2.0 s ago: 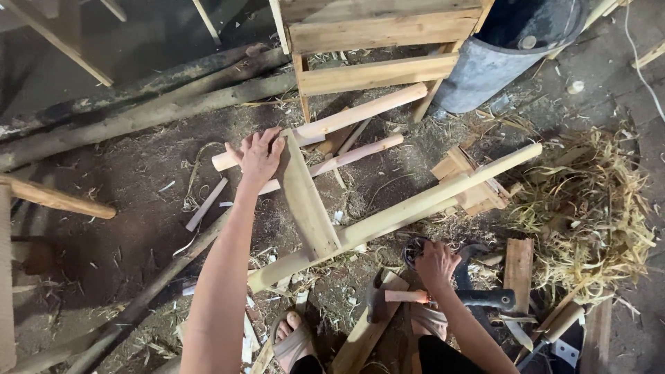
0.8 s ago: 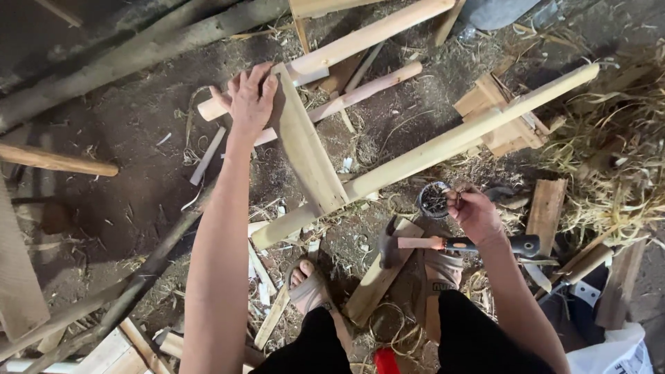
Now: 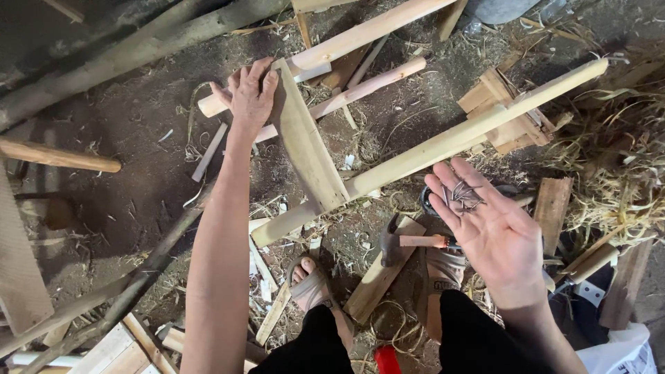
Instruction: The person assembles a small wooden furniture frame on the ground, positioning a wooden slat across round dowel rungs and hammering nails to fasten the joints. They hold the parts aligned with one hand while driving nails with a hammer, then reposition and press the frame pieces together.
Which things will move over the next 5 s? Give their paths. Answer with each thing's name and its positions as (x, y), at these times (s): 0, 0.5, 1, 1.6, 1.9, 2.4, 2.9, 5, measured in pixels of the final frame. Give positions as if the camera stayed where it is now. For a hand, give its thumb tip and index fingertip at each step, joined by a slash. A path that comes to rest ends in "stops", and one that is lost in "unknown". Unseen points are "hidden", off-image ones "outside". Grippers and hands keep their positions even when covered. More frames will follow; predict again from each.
handful of small nails: (463, 196) (464, 203) (467, 202) (468, 192) (446, 194) hidden hidden hidden
right hand: (486, 194)/(454, 163) (478, 220)/(455, 164) (478, 215)/(463, 163) (472, 202)/(463, 166) (457, 203)/(453, 181) (448, 195)/(451, 194) (459, 194)/(463, 190) unknown

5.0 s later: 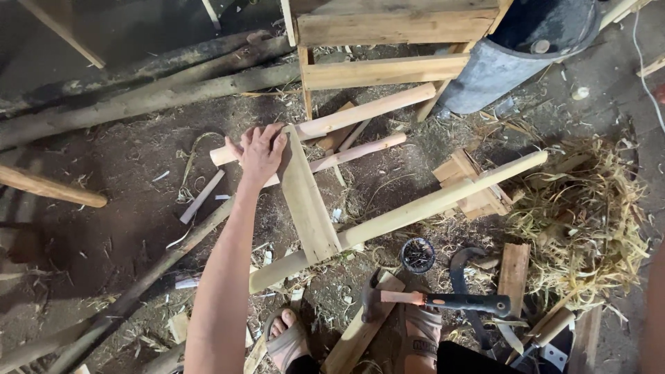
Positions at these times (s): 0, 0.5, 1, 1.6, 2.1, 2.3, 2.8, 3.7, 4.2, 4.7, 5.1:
single small nail: hidden hidden hidden (297, 121) (280, 128) (280, 128) (279, 129) (278, 129) (278, 128) (284, 128) (284, 134)

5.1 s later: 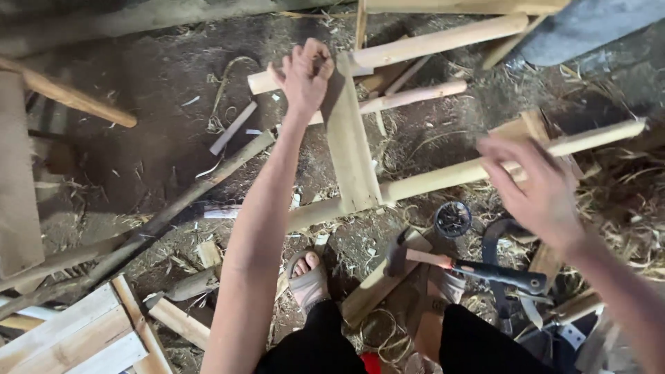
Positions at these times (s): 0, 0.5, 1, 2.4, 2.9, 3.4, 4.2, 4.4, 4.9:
claw hammer with wooden handle and black grip: (451, 264) (451, 264) (447, 260) (480, 261) (414, 61) (388, 62) (409, 62) (410, 64) (395, 62)
right hand: (487, 162)/(488, 144) (471, 274)/(475, 260) (421, 262)/(420, 244) (480, 261)/(469, 259) (396, 56)/(390, 48) (360, 41)/(360, 37) (385, 45)/(388, 47) (386, 48)/(388, 53) (372, 40)/(369, 36)

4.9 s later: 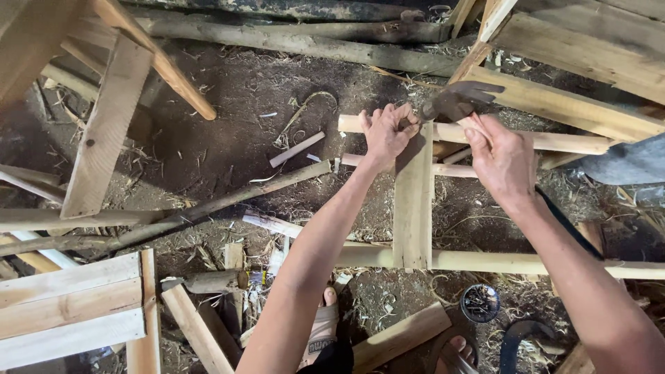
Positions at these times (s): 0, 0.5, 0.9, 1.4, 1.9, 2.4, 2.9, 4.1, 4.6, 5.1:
claw hammer with wooden handle and black grip: (496, 152) (487, 150) (490, 151) (487, 155) (494, 151) (488, 146) (495, 150) (490, 152) (491, 151) (481, 150)
right hand: (475, 127)/(472, 122) (462, 129)/(458, 124) (468, 126)/(465, 124) (461, 136)/(460, 130) (471, 127)/(469, 124) (467, 122)/(464, 116) (475, 127)/(471, 128) (468, 130)/(468, 129) (467, 124)/(465, 122) (459, 128)/(456, 122)

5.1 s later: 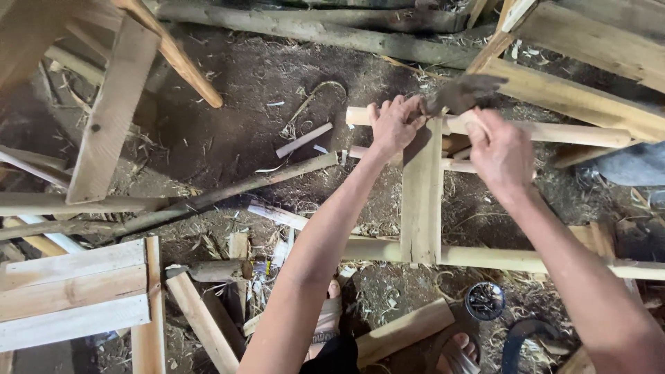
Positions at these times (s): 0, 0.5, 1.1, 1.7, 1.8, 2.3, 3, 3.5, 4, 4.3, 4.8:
claw hammer with wooden handle and black grip: (497, 146) (511, 153) (518, 168) (529, 189) (518, 197) (496, 190) (506, 197) (497, 187) (486, 174) (484, 172) (488, 177)
right hand: (476, 123)/(472, 116) (491, 125)/(493, 130) (500, 153)/(496, 146) (498, 183)/(497, 187) (486, 191)/(495, 201) (479, 204)/(481, 203) (483, 203)/(484, 206) (474, 198)/(480, 202) (473, 196)/(478, 195) stops

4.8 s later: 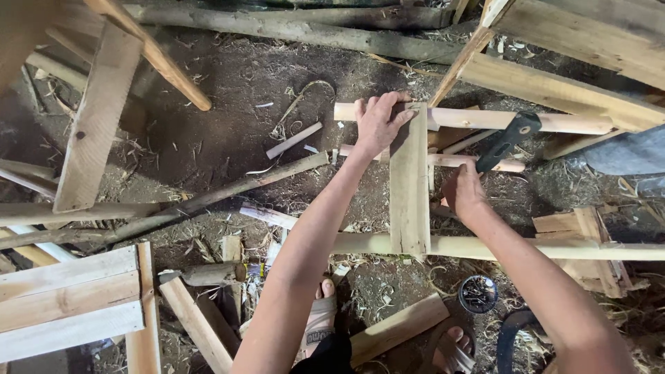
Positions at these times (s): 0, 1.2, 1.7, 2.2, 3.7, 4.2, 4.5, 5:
claw hammer with wooden handle and black grip: (480, 169) (481, 165) (481, 165) (481, 165) (481, 165) (485, 165) (504, 188) (566, 191)
right hand: (464, 188)/(467, 187) (467, 158)/(461, 157) (412, 111)/(410, 105) (414, 106)/(410, 104) (449, 120)/(454, 121) (474, 176)/(477, 180) (488, 191)/(490, 199) (551, 193)/(558, 187)

